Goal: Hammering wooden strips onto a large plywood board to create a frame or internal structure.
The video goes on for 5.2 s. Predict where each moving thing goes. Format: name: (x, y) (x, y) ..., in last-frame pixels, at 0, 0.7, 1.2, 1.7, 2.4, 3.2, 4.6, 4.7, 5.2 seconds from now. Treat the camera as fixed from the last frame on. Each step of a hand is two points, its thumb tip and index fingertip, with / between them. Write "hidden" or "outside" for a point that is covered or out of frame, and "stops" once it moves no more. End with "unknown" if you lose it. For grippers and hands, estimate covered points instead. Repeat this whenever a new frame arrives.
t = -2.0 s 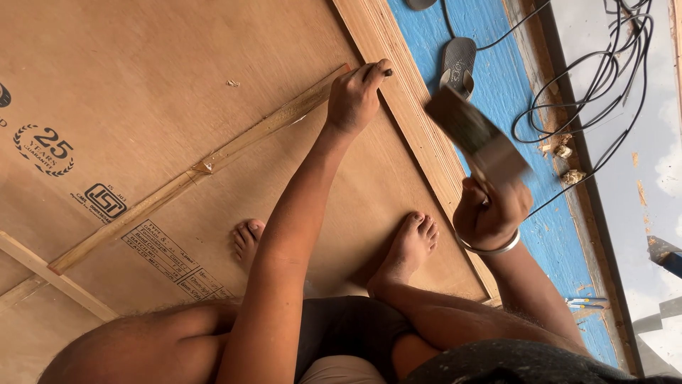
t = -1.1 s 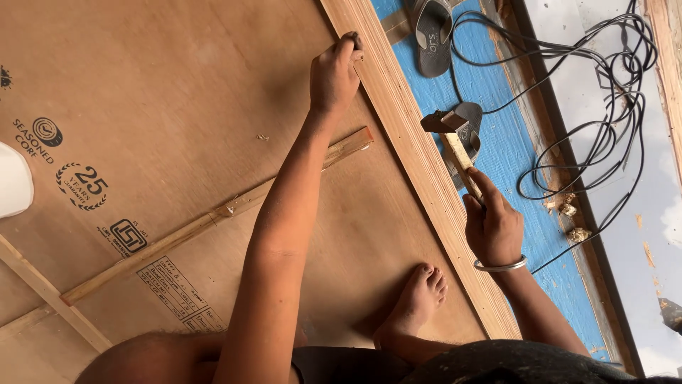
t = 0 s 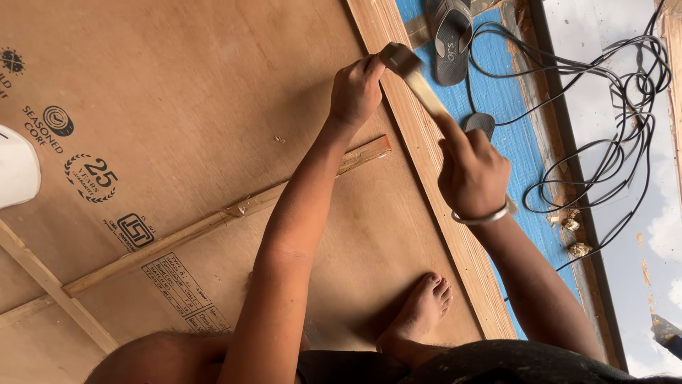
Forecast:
wooden-handled hammer: (428, 98) (417, 199) (373, 225) (341, 244) (338, 244) (340, 241) (280, 247) (285, 275) (317, 247)
metal nail punch: (379, 61) (292, 162) (197, 217) (222, 217) (256, 206) (254, 208) (259, 211) (257, 208) (248, 202)
left hand: (380, 61)/(386, 51) (288, 164)/(291, 162) (197, 220)/(199, 214) (219, 219)/(222, 213) (252, 208)/(256, 203) (250, 212)/(253, 206) (252, 214)/(256, 205) (253, 213)/(257, 205) (249, 201)/(250, 198)
right hand: (447, 142)/(448, 119) (432, 237)/(435, 213) (394, 258)/(389, 234) (367, 273)/(355, 250) (362, 274)/(353, 250) (363, 269)/(355, 246) (321, 267)/(293, 257) (313, 279)/(290, 278) (345, 271)/(331, 261)

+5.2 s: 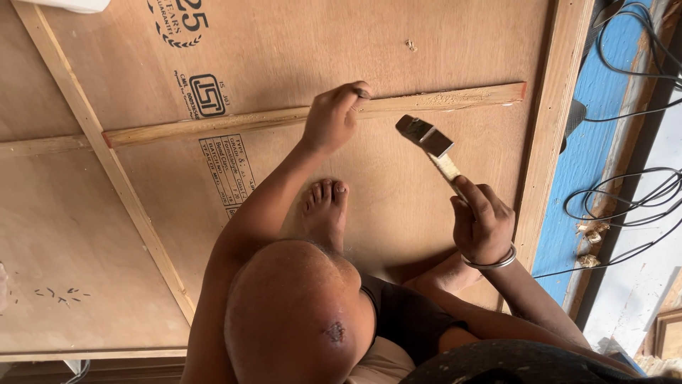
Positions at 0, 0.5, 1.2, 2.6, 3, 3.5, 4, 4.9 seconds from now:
wooden-handled hammer: (442, 161) (513, 157) (481, 175) (487, 184) (469, 152) (474, 157) (530, 159) (579, 176)
metal nail punch: (361, 94) (422, 100) (415, 104) (417, 110) (419, 115) (414, 107) (460, 71) (497, 99)
left hand: (362, 93)/(365, 90) (413, 100)/(422, 93) (406, 101)/(419, 92) (408, 107)/(419, 98) (411, 109)/(420, 104) (405, 108)/(415, 103) (447, 75)/(465, 71) (485, 93)/(502, 81)
right hand: (456, 195)/(466, 177) (508, 199)/(530, 180) (499, 188)/(496, 175) (493, 206)/(502, 200) (485, 193)/(491, 174) (485, 200)/(495, 176) (525, 203)/(544, 183) (571, 201)/(599, 187)

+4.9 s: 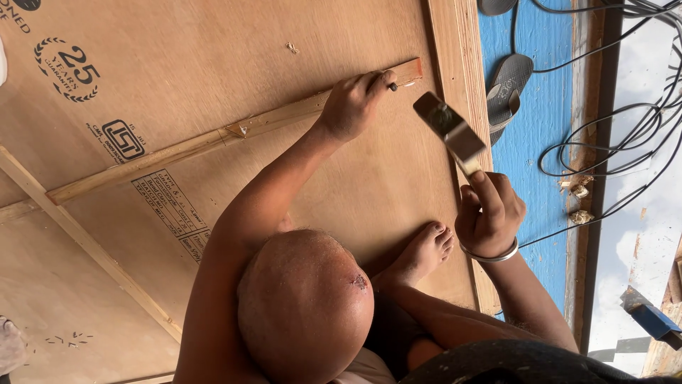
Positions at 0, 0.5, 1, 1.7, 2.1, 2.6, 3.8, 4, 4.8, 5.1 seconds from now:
wooden-handled hammer: (465, 155) (594, 244) (501, 195) (339, 189) (320, 204) (252, 123) (40, 6) outside outside outside
metal nail punch: (391, 86) (391, 87) (393, 82) (273, 63) (301, 97) (294, 99) (174, 175) (135, 140) outside outside
left hand: (379, 82)/(389, 67) (378, 84)/(387, 70) (381, 82)/(388, 68) (282, 75)/(278, 75) (296, 122)/(296, 109) (287, 122)/(285, 111) (175, 177)/(175, 168) (149, 142)/(149, 132) outside outside
right hand: (469, 181)/(479, 165) (490, 199)/(488, 190) (472, 180)/(477, 161) (372, 221)/(364, 196) (354, 225)/(338, 202) (284, 166)/(272, 133) (114, 3)/outside outside outside outside

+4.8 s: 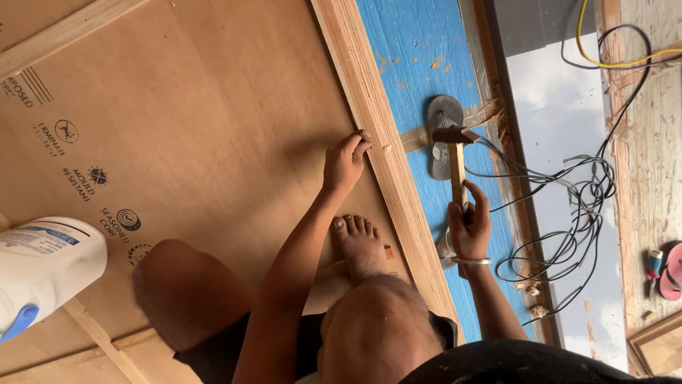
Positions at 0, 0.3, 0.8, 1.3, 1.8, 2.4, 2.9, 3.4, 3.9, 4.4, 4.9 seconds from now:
wooden-handled hammer: (457, 169) (449, 185) (438, 214) (407, 180) (445, 169) (434, 132) (398, 87) (370, 72) (386, 96) (347, 110) (347, 67)
metal nail punch: (364, 138) (369, 137) (375, 142) (374, 143) (291, 110) (343, 66) (343, 67) (340, 67) (303, 59) (195, 244) (257, 279)
left hand: (367, 142)/(367, 138) (370, 140)/(371, 135) (368, 145)/(373, 137) (366, 144)/(373, 137) (301, 109)/(300, 107) (338, 74)/(343, 62) (337, 75)/(342, 61) (335, 77)/(340, 68) (313, 61)/(314, 52) (202, 243)/(197, 246) (252, 278)/(258, 275)
right hand: (451, 204)/(465, 182) (445, 220)/(459, 200) (433, 221)/(436, 216) (423, 212)/(423, 197) (444, 207)/(456, 184) (435, 172)/(447, 147) (411, 134)/(418, 107) (401, 120)/(392, 92) (400, 138)/(401, 109) (367, 139)/(361, 115) (329, 91)/(313, 85)

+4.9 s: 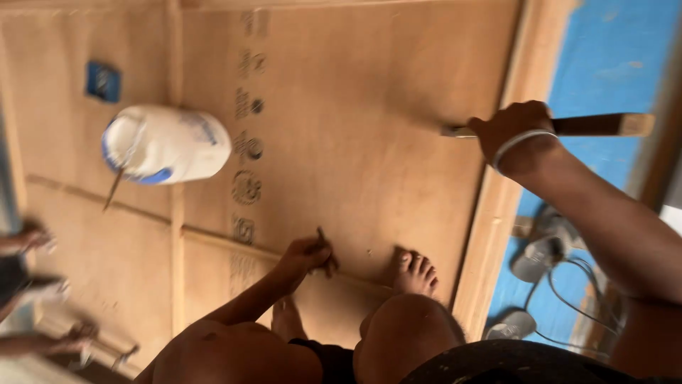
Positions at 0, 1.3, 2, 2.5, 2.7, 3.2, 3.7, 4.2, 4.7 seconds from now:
wooden-handled hammer: (522, 128) (499, 174) (394, 190) (405, 131) (485, 99) (612, 51) (586, 73) (610, 93) (566, 84)
metal nail punch: (326, 251) (398, 57) outside outside outside (504, 49) (517, 55) (520, 52) (519, 57)
left hand: (323, 247)/(328, 249) (401, 64)/(411, 67) outside outside outside (505, 56)/(513, 48) (507, 58)/(516, 52) (511, 51)/(523, 44) (510, 55)/(522, 48)
right hand: (491, 139)/(478, 126) (477, 172)/(478, 167) (395, 196)/(376, 162) (415, 143)/(386, 127) (486, 115)/(472, 98) (608, 95)/(637, 61) (583, 106)/(606, 69) (599, 102)/(595, 84) (585, 114)/(589, 91)

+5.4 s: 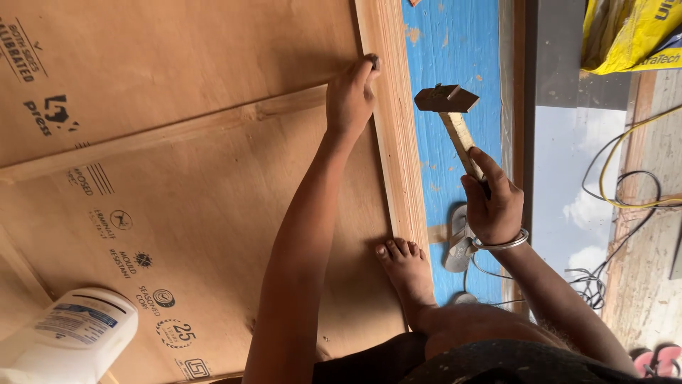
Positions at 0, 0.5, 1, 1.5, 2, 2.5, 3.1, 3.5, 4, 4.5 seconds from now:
wooden-handled hammer: (459, 137) (445, 103) (470, 133) (442, 117) (397, 131) (396, 138) (381, 144) (397, 133) (376, 157) (332, 159)
metal nail punch: (374, 63) (377, 71) (378, 75) (302, 64) (323, 93) (323, 97) (324, 97) (317, 99) (228, 121) (231, 118)
left hand: (371, 71)/(375, 63) (368, 74)/(377, 64) (369, 74)/(378, 67) (319, 66)/(320, 57) (316, 107)/(325, 89) (316, 104)/(323, 88) (315, 103)/(321, 88) (305, 100)/(312, 89) (227, 133)/(225, 117) (235, 133)/(228, 117)
right hand: (467, 175)/(478, 150) (462, 139)/(468, 118) (465, 150)/(467, 137) (450, 155)/(460, 129) (417, 167)/(423, 141) (413, 158)/(406, 145) (413, 157)/(393, 148) (413, 170)/(416, 148) (397, 193)/(396, 164) (360, 190)/(351, 164)

